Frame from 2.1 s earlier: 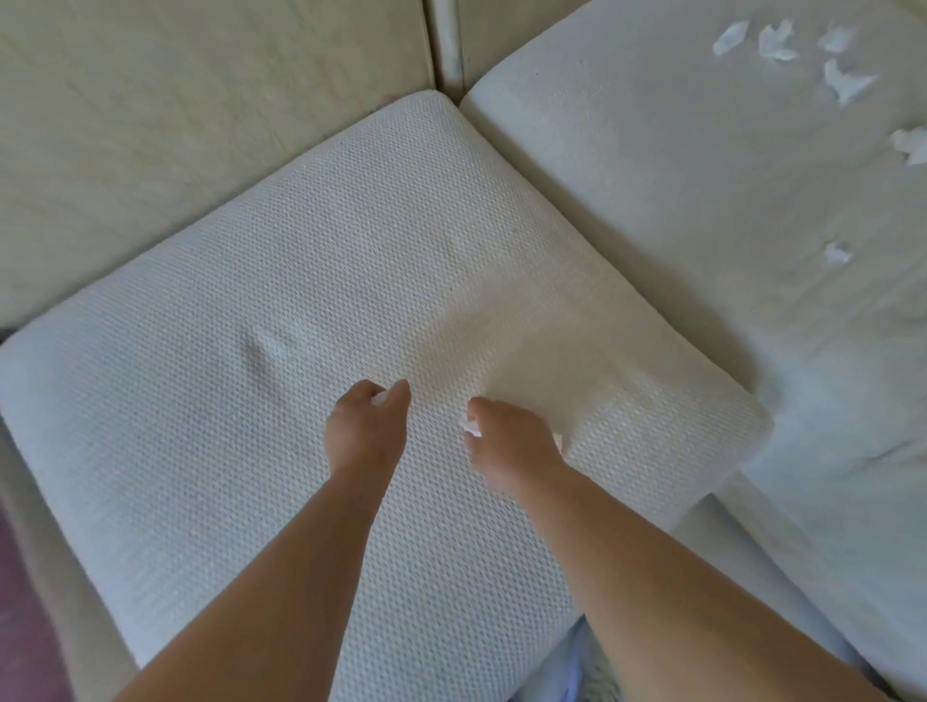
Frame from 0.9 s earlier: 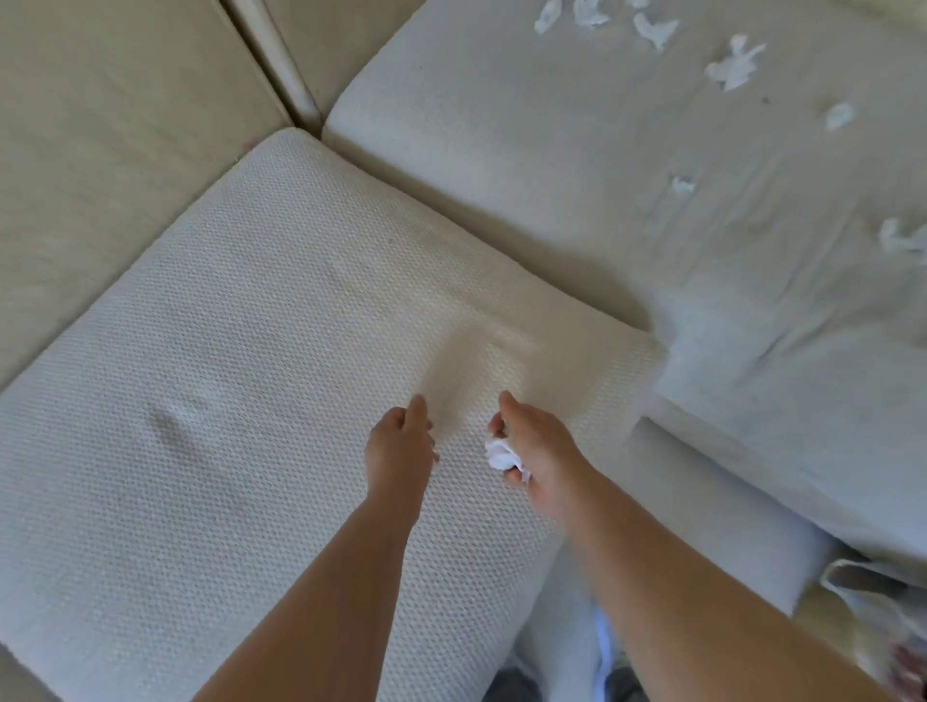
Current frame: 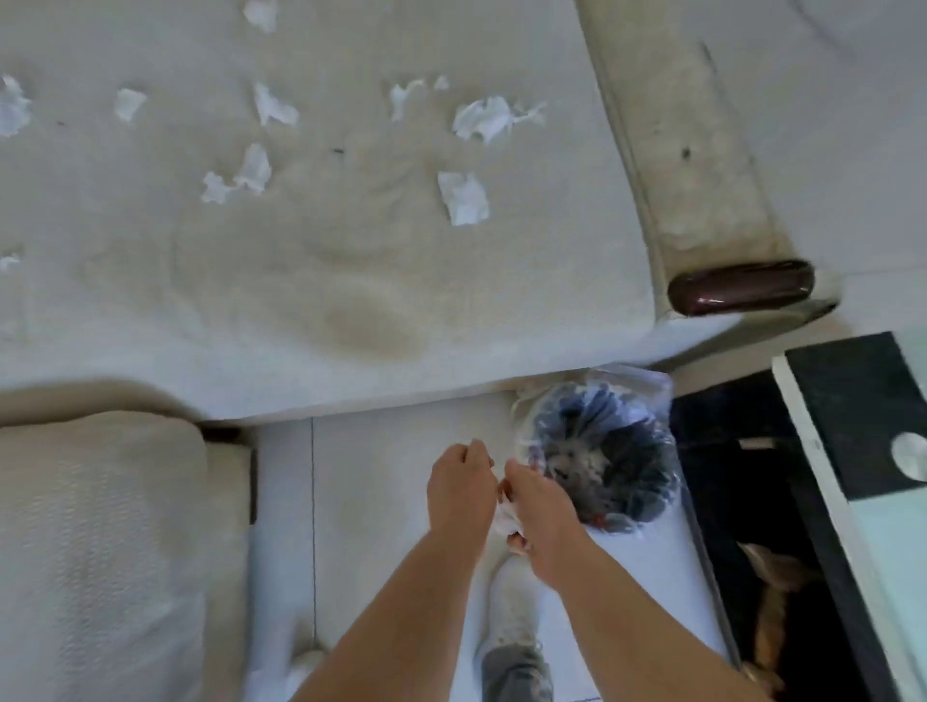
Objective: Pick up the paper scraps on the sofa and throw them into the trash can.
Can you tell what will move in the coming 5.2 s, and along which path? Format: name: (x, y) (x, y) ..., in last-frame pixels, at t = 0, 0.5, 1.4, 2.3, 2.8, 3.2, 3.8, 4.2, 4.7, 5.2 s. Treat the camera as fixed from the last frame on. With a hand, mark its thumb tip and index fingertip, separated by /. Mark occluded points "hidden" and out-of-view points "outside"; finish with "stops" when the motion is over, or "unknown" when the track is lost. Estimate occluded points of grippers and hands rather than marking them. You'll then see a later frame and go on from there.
bunch of white tissue scraps: (505, 517) (635, 493) hidden hidden hidden hidden hidden hidden hidden hidden
folded white paper scrap: (272, 106) (272, 106) (272, 106) (272, 106) (272, 106) (272, 106) (285, 110) (300, 131) (208, 150) hidden
small ragged paper scrap: (216, 188) (216, 188) (216, 188) (216, 188) (216, 188) (216, 188) (216, 188) (216, 188) (216, 188) (187, 158)
long flat paper scrap: (253, 168) (253, 168) (253, 168) (253, 168) (253, 168) (253, 168) (253, 168) (253, 168) (253, 168) (329, 132)
narrow white paper strip: (403, 97) (403, 97) (403, 97) (403, 97) (450, 82) (430, 94) hidden hidden hidden hidden
large crumpled paper scrap: (484, 117) (484, 117) (484, 117) (473, 129) (541, 125) (527, 116) (452, 85) (358, 117) (302, 127) hidden
thin forked paper shred: (530, 113) (530, 113) (530, 113) (530, 113) (530, 114) (513, 102) hidden hidden hidden hidden
flat square paper scrap: (463, 198) (463, 198) (463, 198) (399, 146) hidden hidden hidden hidden hidden hidden
left hand: (474, 449)/(494, 467) (642, 423)/(623, 444) (548, 257)/(553, 266) (404, 111)/(403, 114) (455, 70)/(446, 87) (434, 77)/(433, 90) (283, 89)/(277, 93) (273, 114)/(259, 114) (207, 117)/(199, 132) (188, 160)/(182, 155)
right hand: (507, 465)/(499, 490) (649, 456)/(631, 470) (589, 318)/(589, 320) (465, 121)/(483, 123) (522, 114)/(531, 115) (513, 110)/(508, 107) (435, 79)/(447, 80) (337, 94)/(345, 96) (288, 103)/(291, 104) (330, 113)/(329, 109)

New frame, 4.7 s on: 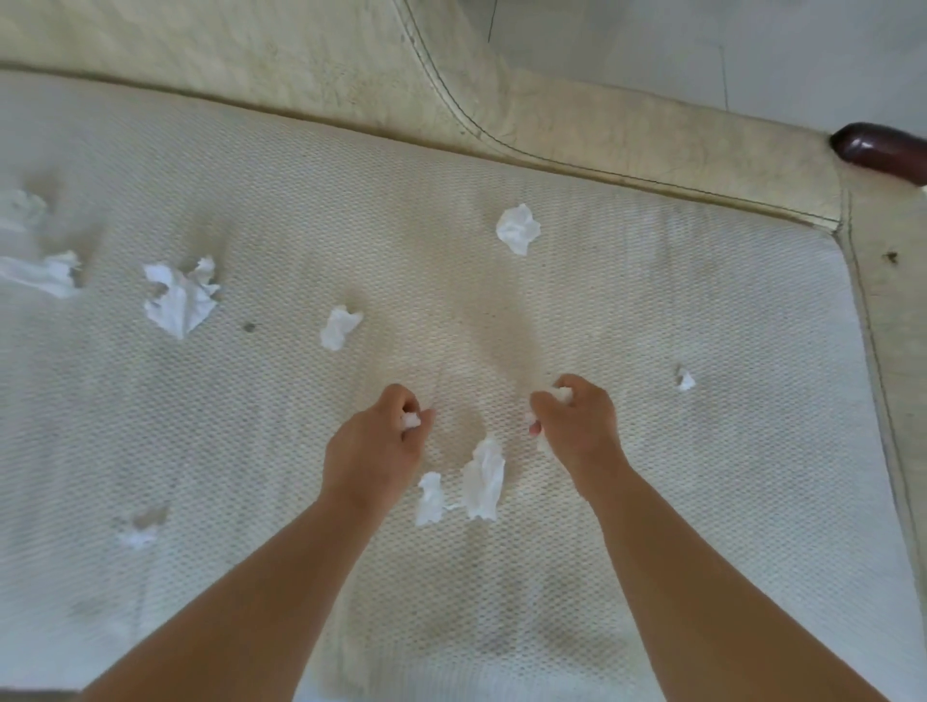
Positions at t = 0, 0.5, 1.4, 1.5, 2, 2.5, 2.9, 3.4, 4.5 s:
triangular white paper scrap: (41, 272) (41, 272) (41, 272) (41, 272) (41, 272) (41, 272) (41, 272) (41, 272) outside
large jagged paper scrap: (180, 298) (180, 298) (180, 298) (180, 298) (180, 298) (180, 298) (180, 298) (172, 313) (132, 308)
small ragged paper scrap: (430, 498) (390, 446) hidden hidden hidden hidden hidden hidden hidden
long flat paper scrap: (482, 478) (579, 456) hidden hidden hidden hidden hidden hidden hidden
tiny white paper scrap: (685, 379) (685, 379) (668, 356) (626, 336) hidden hidden hidden hidden hidden
left hand: (433, 403)/(413, 411) (390, 449)/(390, 453) (501, 392)/(502, 399) (486, 373)/(487, 383) (367, 311)/(342, 307) (154, 372)/(149, 387) (128, 488)/(127, 500) (7, 355)/(11, 355) outside
right hand: (533, 397)/(541, 407) (585, 430)/(591, 433) (649, 361)/(648, 358) (614, 342)/(607, 333) (505, 233)/(524, 229) (255, 363)/(259, 361) (171, 417)/(175, 413) (144, 318)/(164, 326) (115, 286)/(98, 274)

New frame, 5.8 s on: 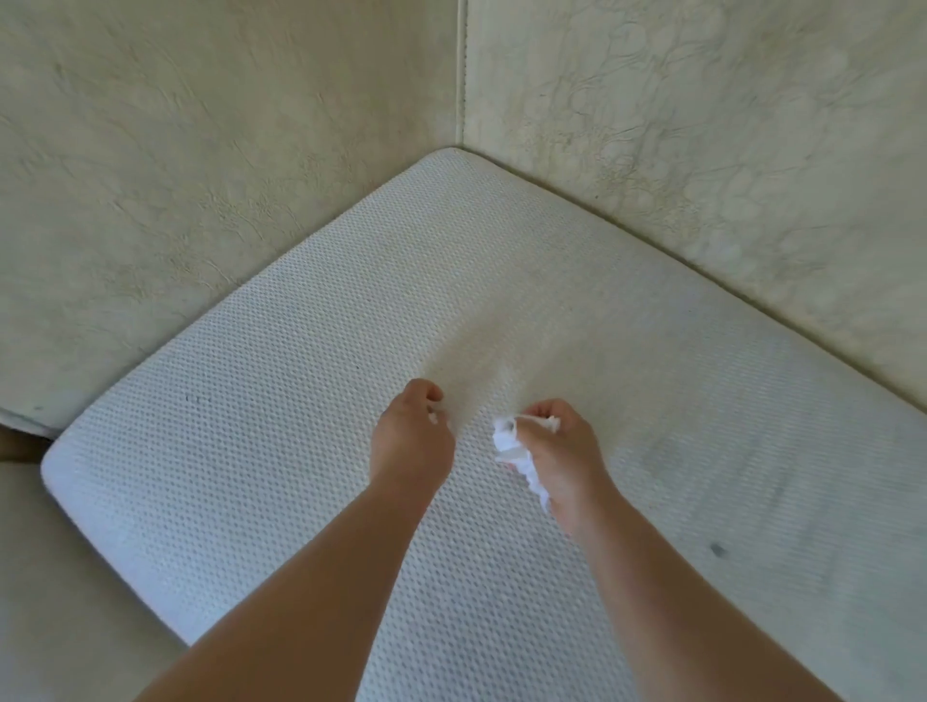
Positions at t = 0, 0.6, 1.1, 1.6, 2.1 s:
large jagged paper scrap: (519, 449) outside outside hidden outside
left hand: (439, 409)/(443, 394) outside outside unknown
right hand: (518, 429)/(524, 431) outside unknown

